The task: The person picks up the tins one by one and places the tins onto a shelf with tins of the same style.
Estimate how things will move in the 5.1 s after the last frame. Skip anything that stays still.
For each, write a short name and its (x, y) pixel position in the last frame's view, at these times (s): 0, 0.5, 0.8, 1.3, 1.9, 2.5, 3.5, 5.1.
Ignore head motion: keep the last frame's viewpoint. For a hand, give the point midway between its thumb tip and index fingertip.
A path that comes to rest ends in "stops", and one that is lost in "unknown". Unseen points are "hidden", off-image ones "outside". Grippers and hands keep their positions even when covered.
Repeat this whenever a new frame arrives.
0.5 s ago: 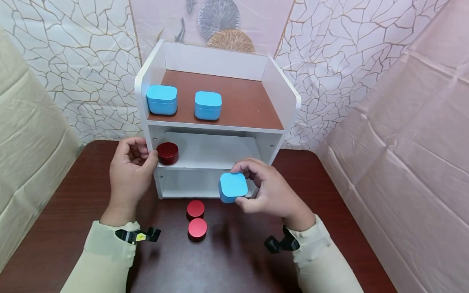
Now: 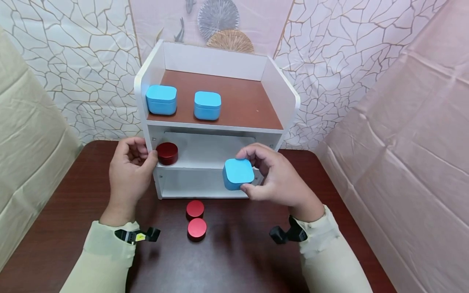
blue square tin: (238, 173) (243, 159) (246, 149) (247, 135) (245, 123) (244, 116) (238, 111) (238, 111)
right hand: (244, 173) (249, 158) (252, 148) (253, 133) (251, 121) (250, 113) (244, 108) (242, 107)

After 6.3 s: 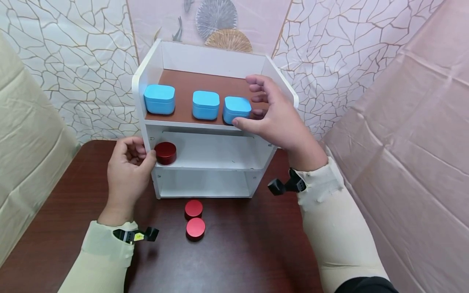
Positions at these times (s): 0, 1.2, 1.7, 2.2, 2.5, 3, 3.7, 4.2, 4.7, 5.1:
right hand: (245, 100) (249, 133) (243, 151) (236, 165) (232, 170) (223, 181) (215, 195) (211, 209) (210, 214) (209, 218)

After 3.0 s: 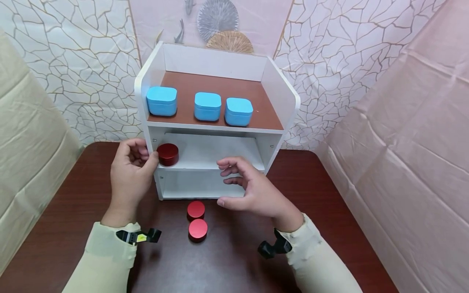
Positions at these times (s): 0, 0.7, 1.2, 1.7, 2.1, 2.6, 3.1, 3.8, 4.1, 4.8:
right hand: (225, 182) (217, 196) (213, 210) (212, 215) (211, 219) (209, 224) (208, 227) stops

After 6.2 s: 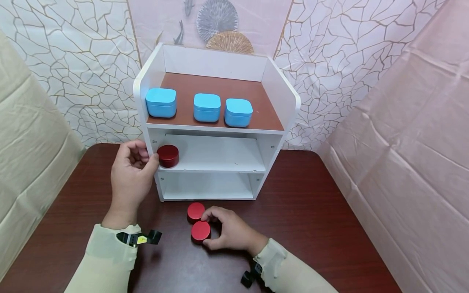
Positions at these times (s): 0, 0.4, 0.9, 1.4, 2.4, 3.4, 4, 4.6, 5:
red round tin: (201, 232) (203, 232) (204, 230) (208, 222) (212, 198) (214, 170) (212, 157) (208, 151) (206, 152)
right hand: (209, 231) (211, 230) (212, 227) (215, 220) (220, 197) (222, 170) (220, 157) (215, 150) (213, 150)

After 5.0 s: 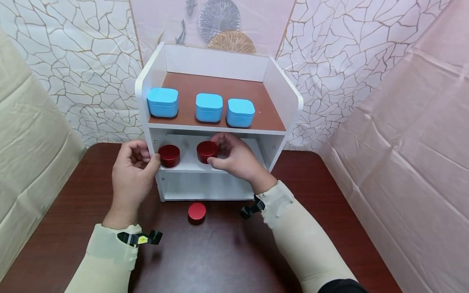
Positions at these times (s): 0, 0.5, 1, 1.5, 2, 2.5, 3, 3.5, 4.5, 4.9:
right hand: (214, 151) (213, 154) (211, 155) (212, 156) (212, 155) (211, 155) (211, 153) (215, 151) (220, 165) (220, 175)

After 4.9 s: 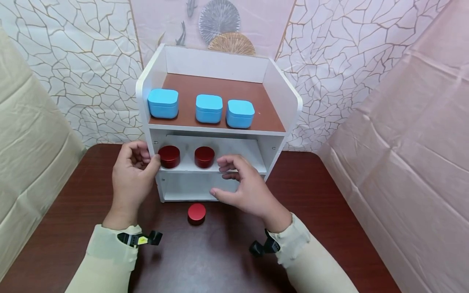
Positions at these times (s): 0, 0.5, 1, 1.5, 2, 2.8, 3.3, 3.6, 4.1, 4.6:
right hand: (220, 175) (217, 186) (212, 194) (209, 198) (208, 202) (205, 206) (203, 210) stops

